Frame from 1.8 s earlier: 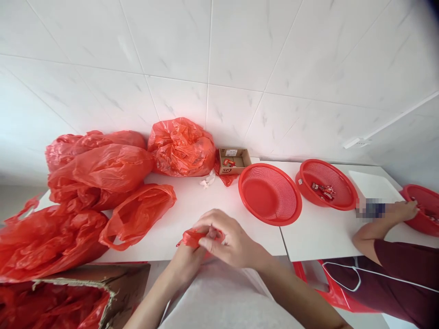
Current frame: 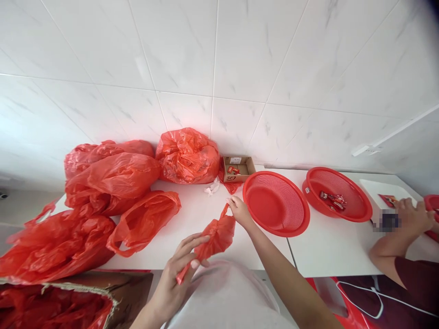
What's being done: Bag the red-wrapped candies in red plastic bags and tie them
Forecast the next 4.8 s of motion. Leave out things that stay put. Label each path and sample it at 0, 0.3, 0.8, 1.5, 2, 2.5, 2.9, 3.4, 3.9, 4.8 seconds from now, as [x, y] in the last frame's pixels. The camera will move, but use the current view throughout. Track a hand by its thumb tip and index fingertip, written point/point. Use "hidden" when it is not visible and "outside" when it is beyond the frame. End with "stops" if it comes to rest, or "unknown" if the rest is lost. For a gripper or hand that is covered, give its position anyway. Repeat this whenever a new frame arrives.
red plastic bag: [217, 237] [211, 247] [212, 251] [209, 233] [208, 242] [206, 253] [203, 251] [206, 253] [205, 236] [145, 279]
left hand: [197, 258]/[209, 265] [207, 229]/[214, 229] [213, 237]/[217, 252] [208, 239]/[205, 239] [205, 240]/[198, 240] [201, 236]/[202, 230] [199, 238]/[202, 235] [204, 239]/[205, 236] [188, 235]/[192, 232] [85, 278]/[95, 292]
right hand: [228, 198]/[230, 206] [207, 229]/[212, 237] [206, 220]/[206, 223] [223, 235]/[224, 234] [217, 239]/[205, 230] [207, 236]/[204, 235] [216, 237]/[214, 241] [216, 232]/[211, 234] [216, 234]/[217, 242] [175, 270]/[170, 246]

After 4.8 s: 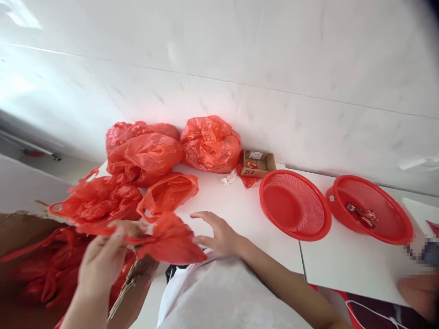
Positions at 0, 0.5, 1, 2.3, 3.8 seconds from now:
red plastic bag: [170, 240] [127, 254] [88, 267] hidden hidden
red plastic basket: [369, 210] [369, 210] [369, 210] [377, 197] [289, 208]
right hand: [194, 240]/[191, 219] [223, 235]/[221, 236] [234, 238]/[231, 239] [365, 214]/[369, 216] [271, 234]/[277, 228]

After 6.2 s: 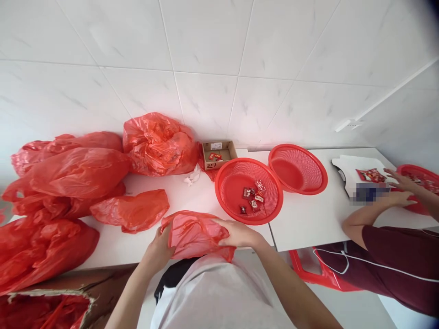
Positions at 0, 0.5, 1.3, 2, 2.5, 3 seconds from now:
red plastic bag: [197, 235] [212, 233] [209, 231] [215, 233] [212, 233] [210, 230]
red-wrapped candy: [243, 210] [241, 208] [228, 217] [210, 229] [210, 229] hidden
red-wrapped candy: [247, 193] [247, 193] [247, 193] [246, 193] [231, 200] [205, 228]
left hand: [170, 245]/[171, 220] [196, 240]/[186, 216] [201, 236]/[189, 211] [196, 238]/[187, 215] [194, 231]/[183, 212] [192, 233]/[183, 212]
right hand: [220, 241]/[211, 219] [240, 213]/[239, 209] [210, 223]/[202, 221] [243, 197]/[242, 186] [230, 200]/[227, 193] [230, 203]/[225, 199]

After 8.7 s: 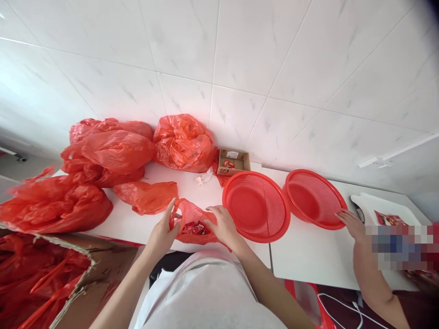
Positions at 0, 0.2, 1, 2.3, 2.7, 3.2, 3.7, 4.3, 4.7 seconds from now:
red plastic bag: [195, 226] [194, 230] [200, 249] [205, 225] [213, 220] [201, 229] [200, 243] [201, 244] [204, 237]
left hand: [179, 220]/[175, 200] [167, 225]/[164, 215] [210, 249]/[209, 252] [188, 231]/[200, 222] [190, 233]/[203, 242] [197, 221]/[202, 217] [200, 225]/[205, 236] [197, 227]/[202, 237] [205, 224]/[212, 218]
right hand: [205, 221]/[205, 210] [222, 241]/[219, 230] [189, 253]/[180, 248] [226, 201]/[229, 213] [228, 192]/[233, 202] [206, 211]/[213, 220] [197, 242]/[195, 230] [201, 236]/[195, 224] [218, 197]/[215, 212]

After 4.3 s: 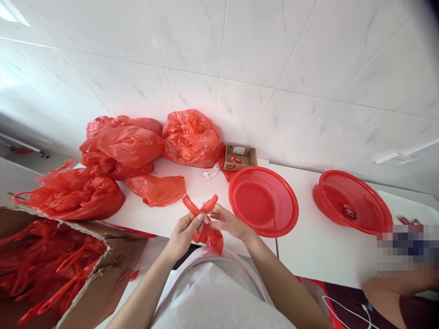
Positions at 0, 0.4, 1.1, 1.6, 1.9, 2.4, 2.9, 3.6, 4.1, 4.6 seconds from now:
red plastic bag: [207, 233] [211, 226] [216, 211] [219, 217] [204, 222] [206, 228] [205, 213] hidden hidden hidden
red plastic bag: [157, 189] [157, 189] [157, 189] [157, 189] [157, 189] [157, 189] [157, 189] [157, 189] [157, 189] [177, 179]
left hand: [203, 216]/[209, 227] [212, 213]/[219, 209] [217, 214]/[212, 215] [212, 218]/[209, 215] [202, 211]/[204, 203] [202, 210]/[207, 203] [198, 201]/[202, 199] unknown
right hand: [207, 225]/[202, 214] [225, 188]/[221, 202] [240, 197]/[230, 210] [223, 207]/[218, 203] [213, 212]/[211, 211] [209, 209]/[207, 208] [222, 215]/[218, 215] [216, 215]/[217, 220] [222, 213]/[222, 218] [229, 214]/[229, 219]

